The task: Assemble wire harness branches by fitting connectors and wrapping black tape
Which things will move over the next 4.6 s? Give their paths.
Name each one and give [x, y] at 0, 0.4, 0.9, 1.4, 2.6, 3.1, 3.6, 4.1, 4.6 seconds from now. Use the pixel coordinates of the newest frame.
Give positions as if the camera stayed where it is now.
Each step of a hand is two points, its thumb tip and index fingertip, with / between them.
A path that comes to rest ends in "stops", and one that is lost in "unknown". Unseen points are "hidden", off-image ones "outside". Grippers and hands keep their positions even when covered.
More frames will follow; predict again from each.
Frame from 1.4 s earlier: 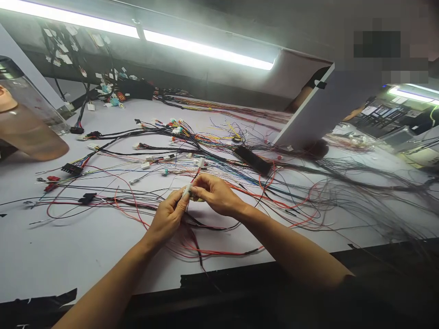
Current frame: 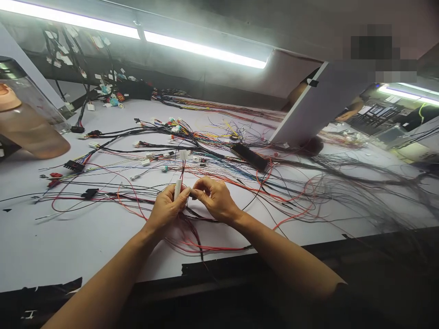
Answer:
black tape roll: [194, 194] [195, 193] [200, 187] [203, 184] [195, 190] [195, 190] [209, 181] [211, 176] [214, 186]
red and black wire branch with white connectors: [178, 189] [178, 190] [175, 184] [177, 185] [182, 192] [182, 193] [191, 190] [190, 189] [187, 194]
left hand: [192, 188]/[188, 195] [191, 189]/[186, 197] [186, 185]/[180, 192] [190, 185]/[185, 193] [192, 194]/[189, 199] [194, 193]/[188, 200] [192, 187]/[197, 184] [193, 185]/[193, 181] [192, 199]/[192, 190]
right hand: [190, 189]/[194, 193] [189, 192]/[194, 192] [199, 190]/[200, 194] [206, 192]/[203, 189] [196, 197]/[188, 197] [195, 195]/[196, 200] [210, 183]/[211, 192] [215, 179]/[209, 188] [214, 188]/[213, 195]

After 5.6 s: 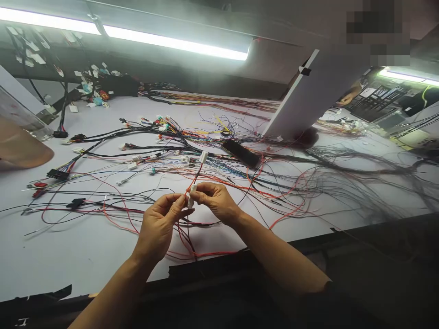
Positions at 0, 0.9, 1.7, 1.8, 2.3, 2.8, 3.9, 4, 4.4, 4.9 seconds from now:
black tape roll: hidden hidden [200, 189] [197, 187] [187, 197] [185, 196] [189, 194] [188, 193] [194, 193] [182, 192]
red and black wire branch with white connectors: [191, 196] [193, 196] [175, 186] [175, 187] [176, 191] [175, 193] [179, 199] [178, 197] [177, 186] [178, 187]
left hand: [185, 200]/[186, 199] [192, 202]/[189, 202] [174, 193]/[180, 191] [175, 193]/[179, 192] [185, 198]/[184, 196] [185, 197]/[182, 202] [187, 204]/[184, 208] [187, 203]/[184, 206] [177, 192]/[181, 195] unknown
right hand: [190, 193]/[189, 198] [189, 182]/[190, 191] [201, 195]/[203, 195] [200, 191]/[200, 195] [185, 200]/[189, 203] [184, 203]/[184, 200] [188, 200]/[186, 196] [189, 200]/[188, 196] [197, 197]/[198, 199] [184, 193]/[189, 204]

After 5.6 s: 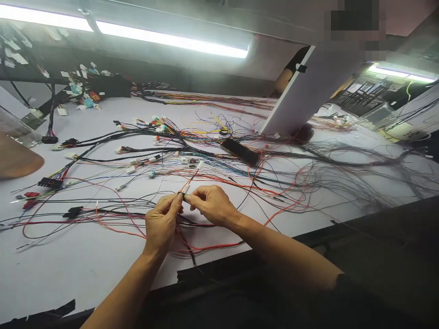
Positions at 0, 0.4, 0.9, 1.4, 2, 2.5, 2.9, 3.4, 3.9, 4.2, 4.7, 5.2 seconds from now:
black tape roll: [185, 197] [187, 199] [191, 200] [199, 198] [201, 201] [196, 201] [208, 208] [200, 201] [193, 202] [190, 201] [184, 200] [201, 182]
red and black wire branch with white connectors: [183, 192] [187, 196] [193, 199] [203, 205] [203, 204] [193, 204] [198, 200] [194, 200] [190, 197] [184, 198] [179, 198] [160, 192]
left hand: [182, 199]/[184, 196] [183, 200]/[178, 193] [189, 208]/[181, 206] [202, 213]/[198, 210] [204, 212]/[203, 209] [192, 203]/[186, 197] [194, 206]/[195, 197] [195, 200]/[194, 202] [190, 202]/[189, 200] [187, 201]/[185, 207] [182, 204]/[182, 206] [163, 192]/[170, 191]
right hand: [184, 196]/[191, 209] [188, 201]/[191, 204] [201, 205]/[190, 204] [206, 189]/[195, 189] [192, 200]/[193, 192] [200, 211]/[196, 200] [205, 203]/[206, 211] [197, 209]/[208, 218] [193, 201]/[196, 213] [190, 204]/[193, 215] [184, 202]/[187, 211] [197, 186]/[201, 186]

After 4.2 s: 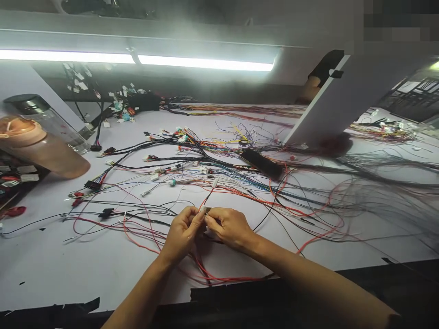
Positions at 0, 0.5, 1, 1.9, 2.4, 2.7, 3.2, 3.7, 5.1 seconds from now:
black tape roll: [207, 213] [202, 211] [219, 193] [222, 193] [224, 194] [224, 194] [224, 194] [224, 194] [202, 209]
red and black wire branch with white connectors: [202, 209] [197, 209] [180, 201] [182, 192] [170, 190] [160, 196] [159, 196] [160, 194] [183, 193]
left hand: [205, 213]/[203, 219] [200, 217]/[200, 218] [182, 202]/[189, 201] [185, 194]/[191, 200] [170, 193]/[184, 191] [173, 199]/[179, 208] [169, 201]/[177, 208] [171, 199]/[177, 208] [197, 212]/[195, 205]
right hand: [207, 217]/[210, 227] [202, 214]/[204, 222] [215, 197]/[219, 197] [184, 189]/[180, 198] [199, 222]/[196, 228] [203, 214]/[200, 218] [192, 163]/[191, 159] [191, 157]/[193, 158] [203, 208]/[208, 214]

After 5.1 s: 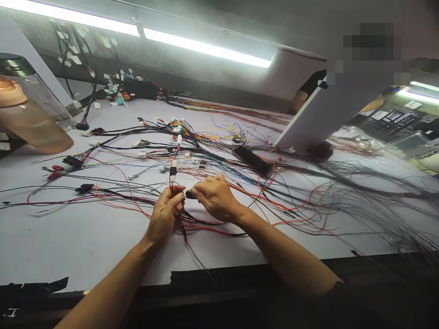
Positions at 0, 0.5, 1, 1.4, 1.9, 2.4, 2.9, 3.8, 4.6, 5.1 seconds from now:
black tape roll: [191, 194] [189, 195] [190, 194] [195, 201] [194, 197] [202, 194] [203, 181] [197, 180] [186, 202] [190, 205]
red and black wire branch with white connectors: [173, 174] [173, 175] [177, 176] [176, 175] [181, 177] [189, 178] [189, 179] [193, 180] stops
left hand: [185, 193]/[184, 189] [187, 192]/[182, 200] [189, 196]/[184, 202] [186, 195]/[183, 202] [189, 199]/[185, 204] [190, 196]/[194, 189] [186, 188]/[192, 192] [186, 193]/[188, 197] [184, 198]/[189, 203] [187, 201]/[186, 198]
right hand: [191, 191]/[196, 199] [189, 193]/[195, 197] [191, 195]/[195, 197] [190, 211]/[198, 200] [190, 205]/[198, 196] [200, 194]/[204, 201] [210, 176]/[201, 184] [197, 178]/[195, 187] [182, 197]/[189, 212] [182, 203]/[190, 212]

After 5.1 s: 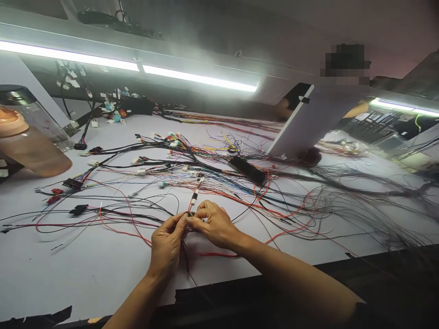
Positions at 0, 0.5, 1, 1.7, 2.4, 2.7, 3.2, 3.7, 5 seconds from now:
black tape roll: [191, 221] [188, 215] [193, 226] [198, 220] [188, 223] [185, 232] [189, 214] [182, 207] [189, 208]
red and black wire branch with white connectors: [194, 198] [198, 205] [191, 215] [193, 213] [197, 204] [188, 200] [167, 194] [172, 192] [151, 184]
left hand: [189, 218]/[187, 214] [191, 220]/[183, 211] [192, 220]/[183, 219] [197, 224]/[194, 224] [187, 226]/[186, 213] [186, 210]/[187, 213] [176, 207]/[173, 208] [183, 208]/[181, 205] [168, 197]/[164, 197]
right hand: [184, 220]/[192, 228] [192, 217]/[192, 218] [177, 206]/[194, 207] [188, 224]/[203, 220] [184, 239]/[189, 236] [188, 251]/[190, 242] [195, 220]/[195, 221] [183, 213]/[179, 215] [187, 205]/[187, 205]

